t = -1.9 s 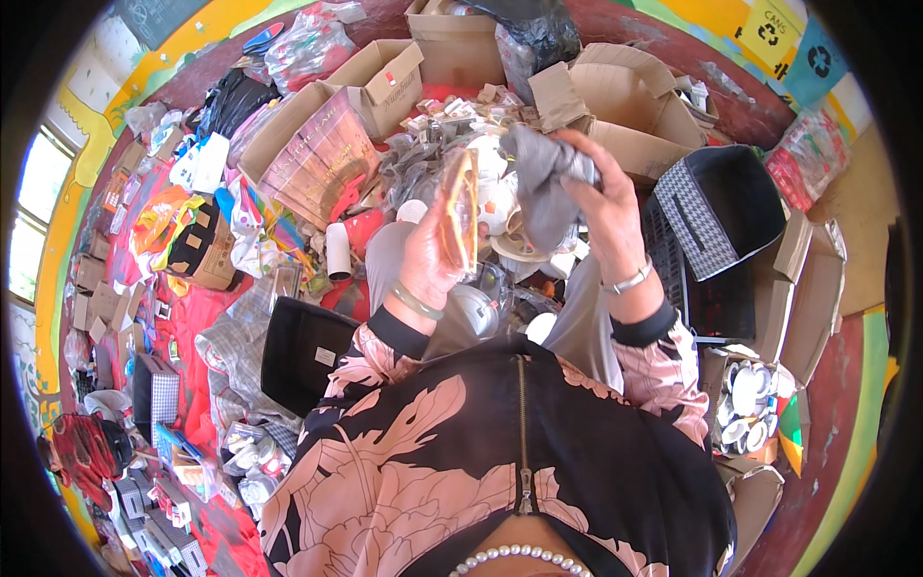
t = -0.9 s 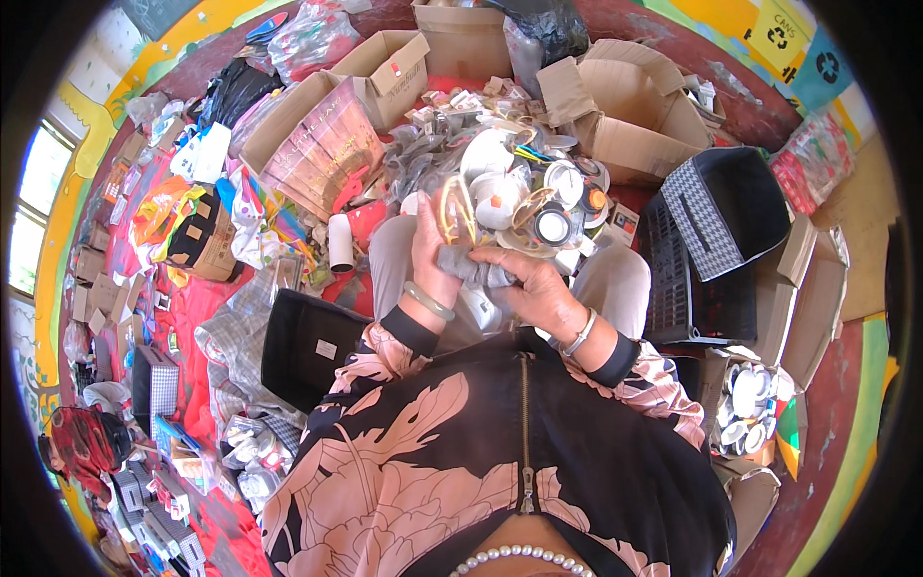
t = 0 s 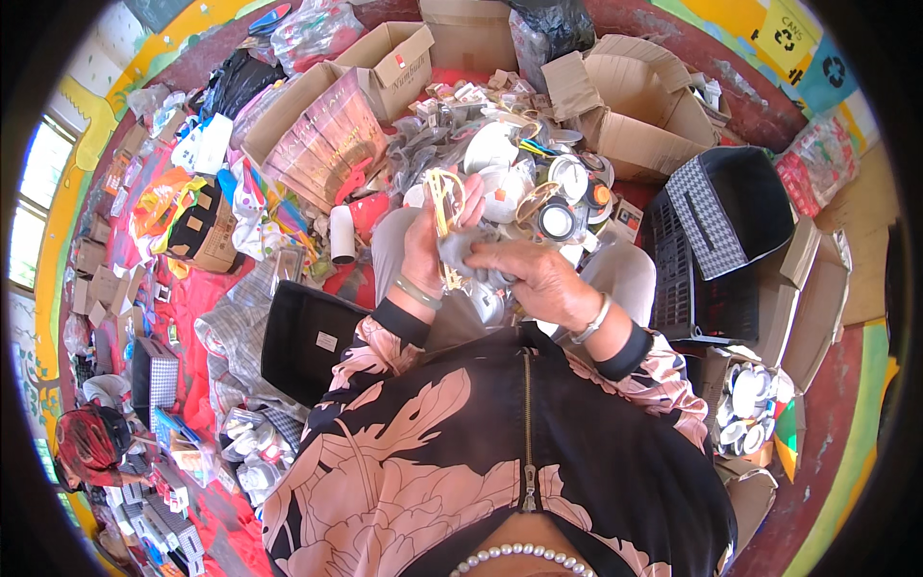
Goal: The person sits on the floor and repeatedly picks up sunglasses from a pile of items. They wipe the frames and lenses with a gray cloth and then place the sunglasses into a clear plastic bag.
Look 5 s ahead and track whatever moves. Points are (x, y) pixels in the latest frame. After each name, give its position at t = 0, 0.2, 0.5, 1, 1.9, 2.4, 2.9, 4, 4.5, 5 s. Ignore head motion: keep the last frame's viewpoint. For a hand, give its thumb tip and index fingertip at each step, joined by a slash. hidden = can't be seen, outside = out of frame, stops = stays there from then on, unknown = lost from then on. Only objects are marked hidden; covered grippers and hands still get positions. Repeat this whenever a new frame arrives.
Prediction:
gray cloth: (473, 254) (529, 262) (463, 210) (493, 254) (504, 267) (520, 258) (532, 274) (544, 276) (536, 275) (560, 229)
yellow-framed sunglasses in clear wrap: (444, 224) (448, 227) (460, 213) (449, 209) (297, 287) (375, 354) (382, 350) hidden hidden hidden
dark sunglasses in clear plastic bag: hidden hidden hidden hidden hidden (381, 256) (381, 256) (395, 253) (398, 266) (326, 271)
left hand: (427, 190)/(455, 171) (432, 184)/(463, 166) (444, 182)/(477, 172) (428, 189)/(442, 183) (284, 283)/(289, 275) (361, 349)/(361, 347) (384, 351)/(371, 356) (396, 257)/(392, 247) (401, 270)/(393, 272) (293, 259)/(321, 240)
right hand: (521, 278)/(475, 263) (571, 256)/(524, 225) (500, 232)/(460, 202) (527, 278)/(491, 260) (531, 254)/(511, 227) (539, 238)/(525, 220) (548, 255)/(536, 242) (558, 261)/(548, 245) (552, 265)/(539, 249) (597, 217)/(584, 208)

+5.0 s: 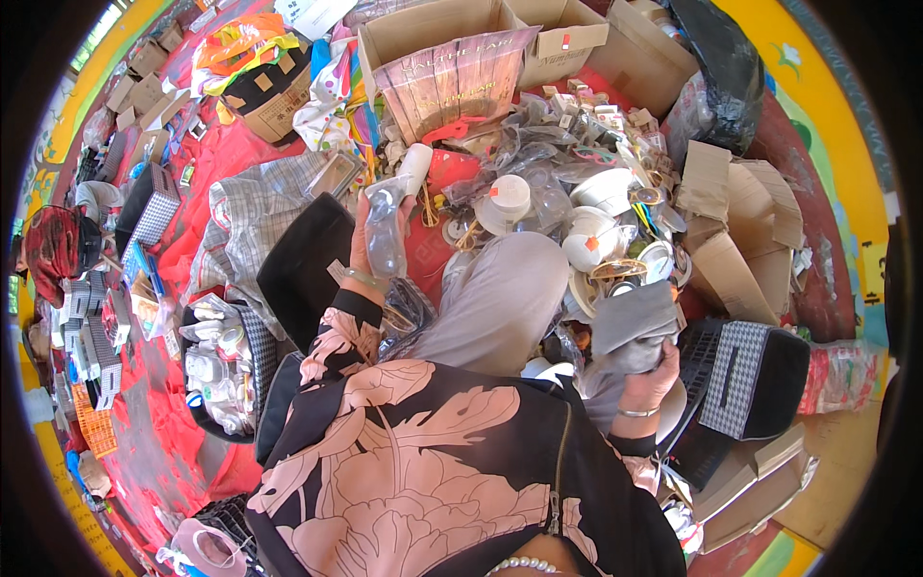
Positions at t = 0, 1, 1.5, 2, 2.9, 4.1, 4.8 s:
gray cloth: (632, 326) (639, 330) (549, 382) (567, 350) (625, 348) (560, 373) (653, 335)
dark sunglasses in clear plastic bag: (385, 228) (582, 370) (583, 318) (583, 290) (623, 294) (561, 251) (570, 333)
left hand: (355, 195)/(397, 189) (603, 337)/(616, 338) (595, 329)/(619, 311) (579, 308)/(601, 300) (607, 294)/(616, 276) (557, 241)/(594, 244) (581, 318)/(609, 290)
right hand: (669, 342)/(662, 323) (633, 367)/(649, 332) (541, 430)/(524, 426) (572, 398)/(549, 395) (607, 359)/(641, 328) (580, 415)/(551, 404) (672, 341)/(676, 313)

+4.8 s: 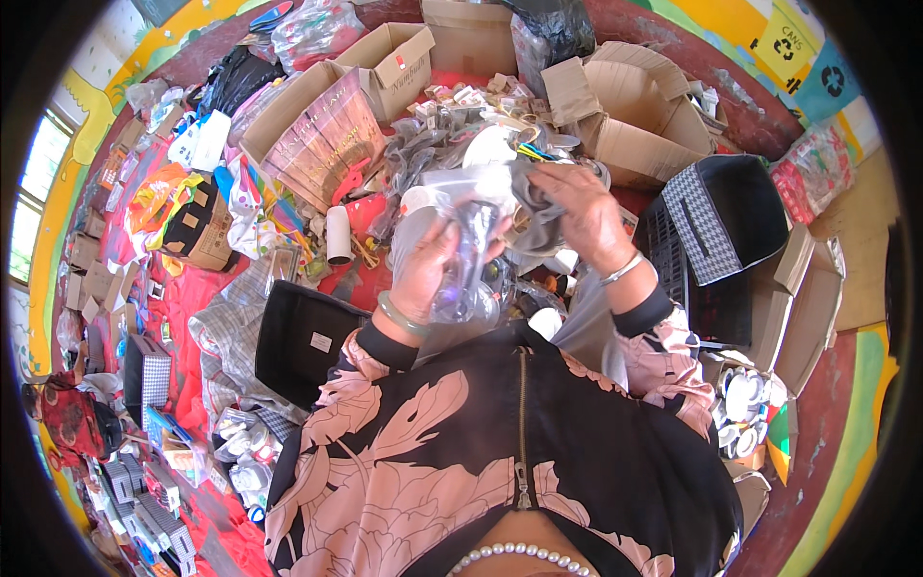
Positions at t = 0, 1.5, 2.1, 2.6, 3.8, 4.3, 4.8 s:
gray cloth: (539, 209) (448, 229) (527, 183) (463, 239) (548, 242) (501, 252) (538, 279)
dark sunglasses in clear plastic bag: (467, 248) (424, 191) (439, 210) (443, 199) (516, 212) (440, 202) (286, 369)
left hand: (456, 226)/(475, 199) (415, 193)/(436, 177) (396, 183)/(449, 159) (425, 188)/(457, 180) (518, 249)/(507, 204) (441, 224)/(438, 185) (296, 372)/(292, 363)
right hand: (564, 205)/(540, 179) (479, 283)/(438, 262) (558, 191)/(548, 134) (482, 257)/(448, 236) (541, 211)/(536, 194) (530, 261)/(500, 219) (552, 258)/(547, 238)

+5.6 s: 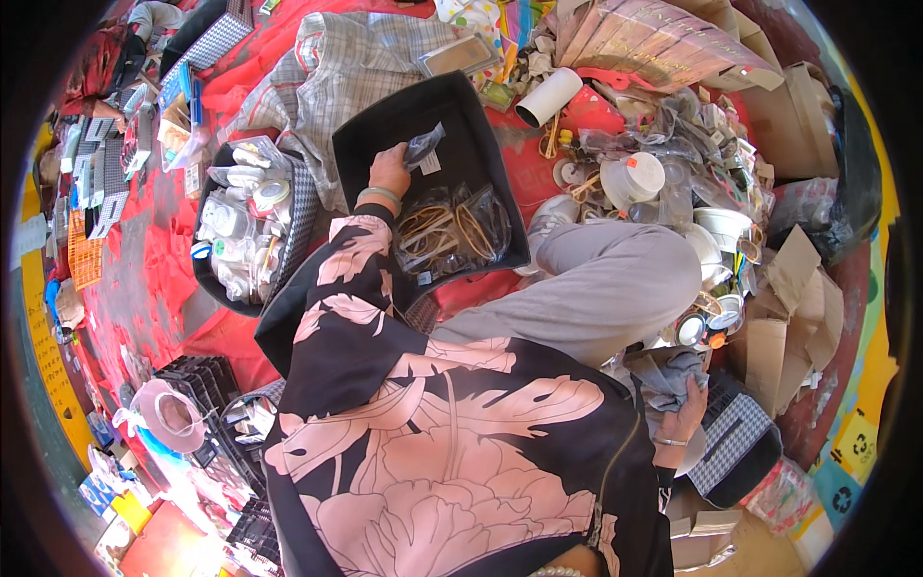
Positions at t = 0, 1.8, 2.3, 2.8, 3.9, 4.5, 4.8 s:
gray cloth: (663, 375) (660, 373) (681, 366) (807, 407) (774, 457) (686, 393) (705, 413)
dark sunglasses in clear plastic bag: (420, 149) (408, 189) hidden hidden hidden hidden hidden
yellow-framed sunglasses in clear wrap: (584, 186) (572, 186) (648, 168) (746, 356) (740, 357) (759, 326) (745, 312)
left hand: (403, 167)/(408, 147) (570, 193)/(559, 192) (624, 169)/(638, 176) (750, 382)/(768, 350) (731, 379)/(754, 364) (739, 349)/(757, 327) (736, 330)/(752, 299)
right hand: (692, 375)/(697, 362) (675, 374)/(686, 360) (707, 379)/(716, 358) (789, 418)/(827, 394) (782, 485)/(807, 458) (656, 414)/(684, 410) (721, 420)/(746, 402)

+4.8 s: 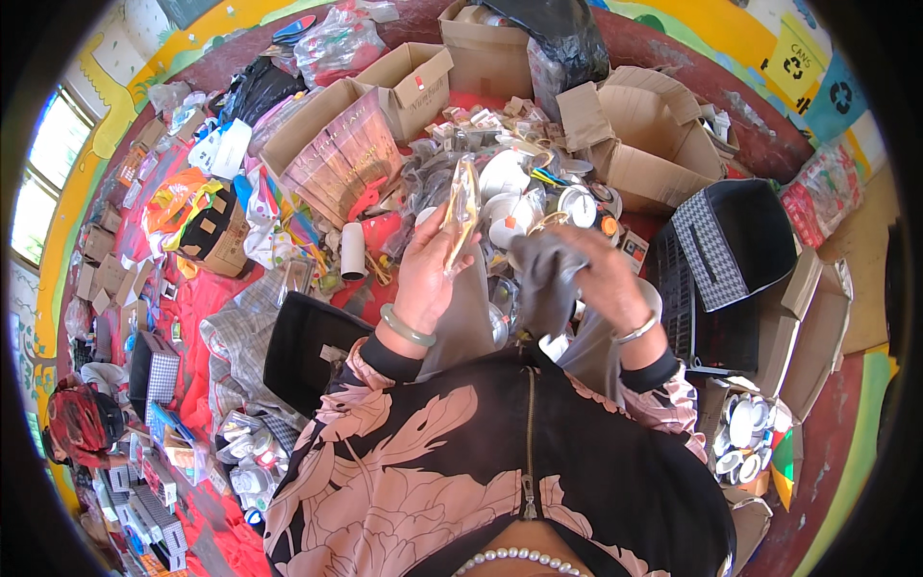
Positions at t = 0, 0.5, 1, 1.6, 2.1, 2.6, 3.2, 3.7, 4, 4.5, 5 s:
gray cloth: (545, 277) (568, 214) (585, 216) (593, 213) (510, 274) (483, 186) (502, 242) (476, 262) (510, 298) (450, 258) (570, 219)
yellow-framed sunglasses in clear wrap: (461, 212) (502, 219) (539, 269) (509, 255) (476, 223) (491, 246) (459, 216) (453, 205) (435, 204) (428, 201) (450, 235)
left hand: (452, 229)/(454, 203) (503, 253)/(495, 216) (525, 260)/(531, 242) (500, 236)/(526, 227) (463, 207)/(485, 198) (452, 204)/(497, 197) (400, 199)/(459, 175) (403, 207)/(438, 174) (411, 194)/(423, 167) (409, 193)/(438, 179) (435, 210)/(456, 198)
right hand: (571, 262)/(556, 229) (618, 200)/(598, 165) (566, 227)/(589, 187) (603, 198)/(608, 173) (528, 292)/(508, 271) (498, 209)/(501, 187) (492, 216)/(494, 214) (471, 232)/(483, 220) (500, 280)/(506, 264) (491, 276)/(452, 266) (598, 184)/(583, 169)

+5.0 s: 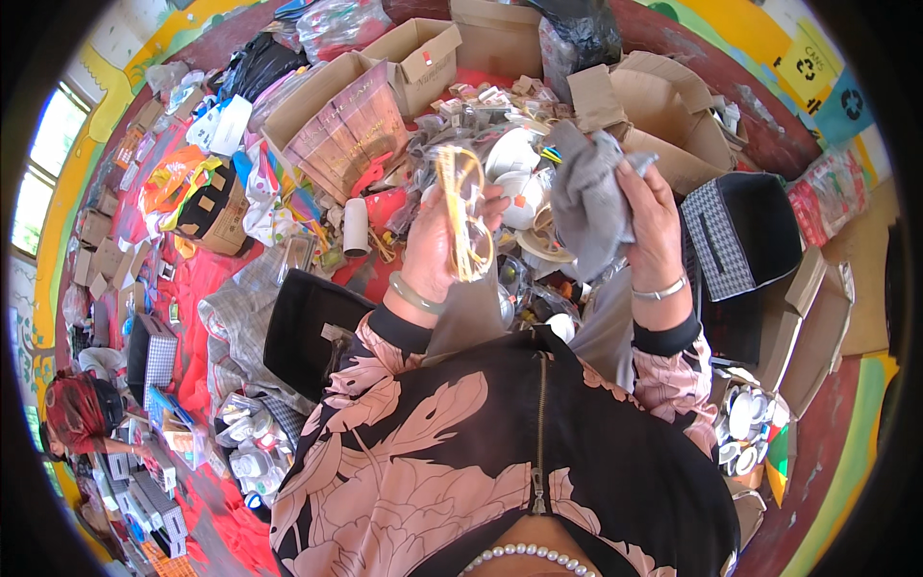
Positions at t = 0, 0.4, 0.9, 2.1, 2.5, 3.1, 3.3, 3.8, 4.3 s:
gray cloth: (591, 199) (479, 227) (547, 216) (466, 221) (533, 285) (557, 282) (555, 280) (574, 294) (576, 287)
yellow-framed sunglasses in clear wrap: (464, 212) (461, 209) (490, 243) (436, 218) (288, 319) (376, 352) (395, 330) (387, 335) (402, 342)
left hand: (449, 185)/(471, 174) (454, 189)/(471, 170) (488, 230)/(504, 211) (434, 200)/(453, 189) (274, 318)/(275, 307) (363, 354)/(364, 351) (387, 334)/(382, 335) stops
right hand: (621, 165)/(606, 149) (503, 253)/(475, 223) (584, 248)/(553, 207) (496, 249)/(457, 215) (536, 267)/(528, 244) (555, 258)/(552, 247) (556, 255)/(553, 244) (573, 274)/(571, 262) (580, 263)/(576, 251)

